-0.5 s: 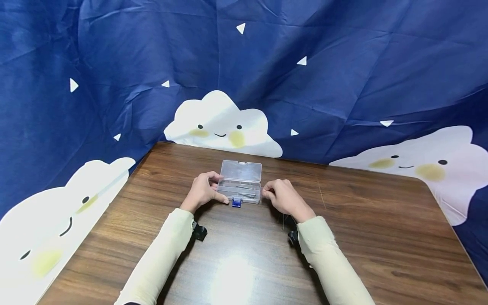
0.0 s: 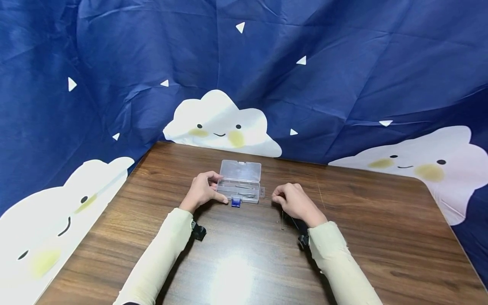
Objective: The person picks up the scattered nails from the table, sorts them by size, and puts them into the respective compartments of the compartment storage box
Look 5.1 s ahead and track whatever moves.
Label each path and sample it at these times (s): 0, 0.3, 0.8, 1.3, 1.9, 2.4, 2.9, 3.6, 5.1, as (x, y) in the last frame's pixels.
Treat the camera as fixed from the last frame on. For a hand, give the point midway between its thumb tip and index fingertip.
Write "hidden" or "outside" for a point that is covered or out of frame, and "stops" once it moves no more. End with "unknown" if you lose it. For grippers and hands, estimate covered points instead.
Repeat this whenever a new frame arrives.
long silver nail: (295, 225) (295, 225) (295, 225) (294, 222) (294, 220) (282, 204) (283, 198) (270, 195) (249, 190)
right hand: (279, 199) (286, 201) (293, 207) (297, 213) (300, 206) (296, 203) (294, 200) (280, 195) (260, 194)

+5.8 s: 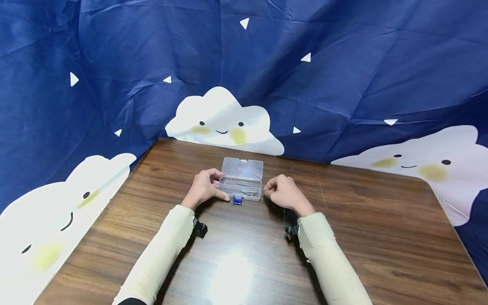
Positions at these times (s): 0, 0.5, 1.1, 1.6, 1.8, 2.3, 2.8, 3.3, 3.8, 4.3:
silver nail: hidden hidden hidden (299, 207) (299, 207) (299, 207) (296, 200) (286, 194) (277, 192) (269, 189)
right hand: (272, 192) (284, 196) (298, 201) (309, 206) (309, 206) (311, 207) (309, 201) (298, 194) (288, 192) (281, 189)

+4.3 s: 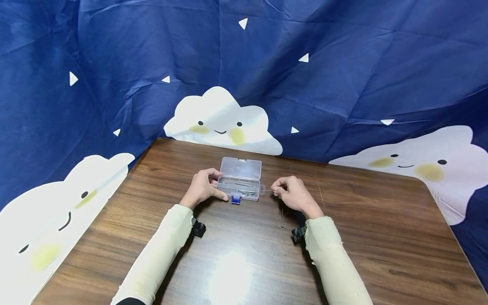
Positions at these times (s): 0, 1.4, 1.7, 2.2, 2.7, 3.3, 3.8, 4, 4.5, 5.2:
silver nail: (267, 189) (248, 185) hidden hidden hidden hidden hidden hidden hidden hidden
silver nail: (294, 204) (294, 204) (294, 204) (294, 204) (294, 204) (294, 204) (294, 204) (294, 204) (294, 205) (288, 194)
right hand: (279, 189) (260, 188) (259, 188) (267, 188) (279, 191) (290, 196) (301, 200) (299, 203) (304, 203) (295, 192)

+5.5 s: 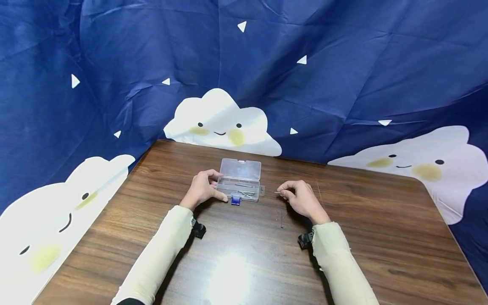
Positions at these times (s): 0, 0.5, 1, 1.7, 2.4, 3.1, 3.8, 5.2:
silver nail: (278, 192) (264, 187) (254, 185) (238, 182) hidden hidden hidden hidden
right hand: (285, 191) (272, 187) (262, 185) (246, 182) (239, 184) (245, 182) (258, 187) (284, 204)

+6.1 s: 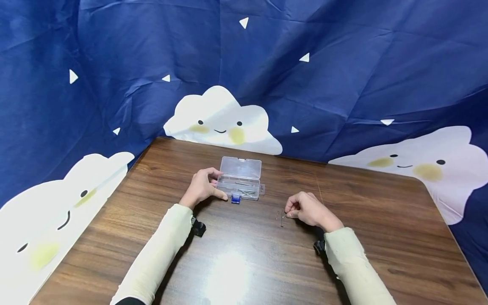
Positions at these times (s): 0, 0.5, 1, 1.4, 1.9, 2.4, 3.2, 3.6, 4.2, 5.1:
silver nail: (283, 216) (285, 212) (285, 202) (281, 197) (273, 193) (261, 187) hidden hidden hidden hidden
right hand: (293, 214) (297, 212) (294, 202) (291, 197) (282, 193) (270, 187) (257, 186) (248, 185) (243, 185) (241, 185)

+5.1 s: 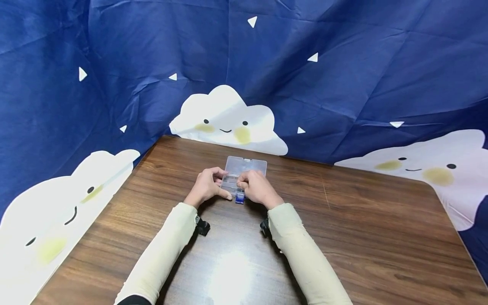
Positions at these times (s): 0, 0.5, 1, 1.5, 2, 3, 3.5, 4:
right hand: (245, 185) (256, 188) (267, 191) (276, 197) (287, 204) (295, 219) (296, 218) (299, 213)

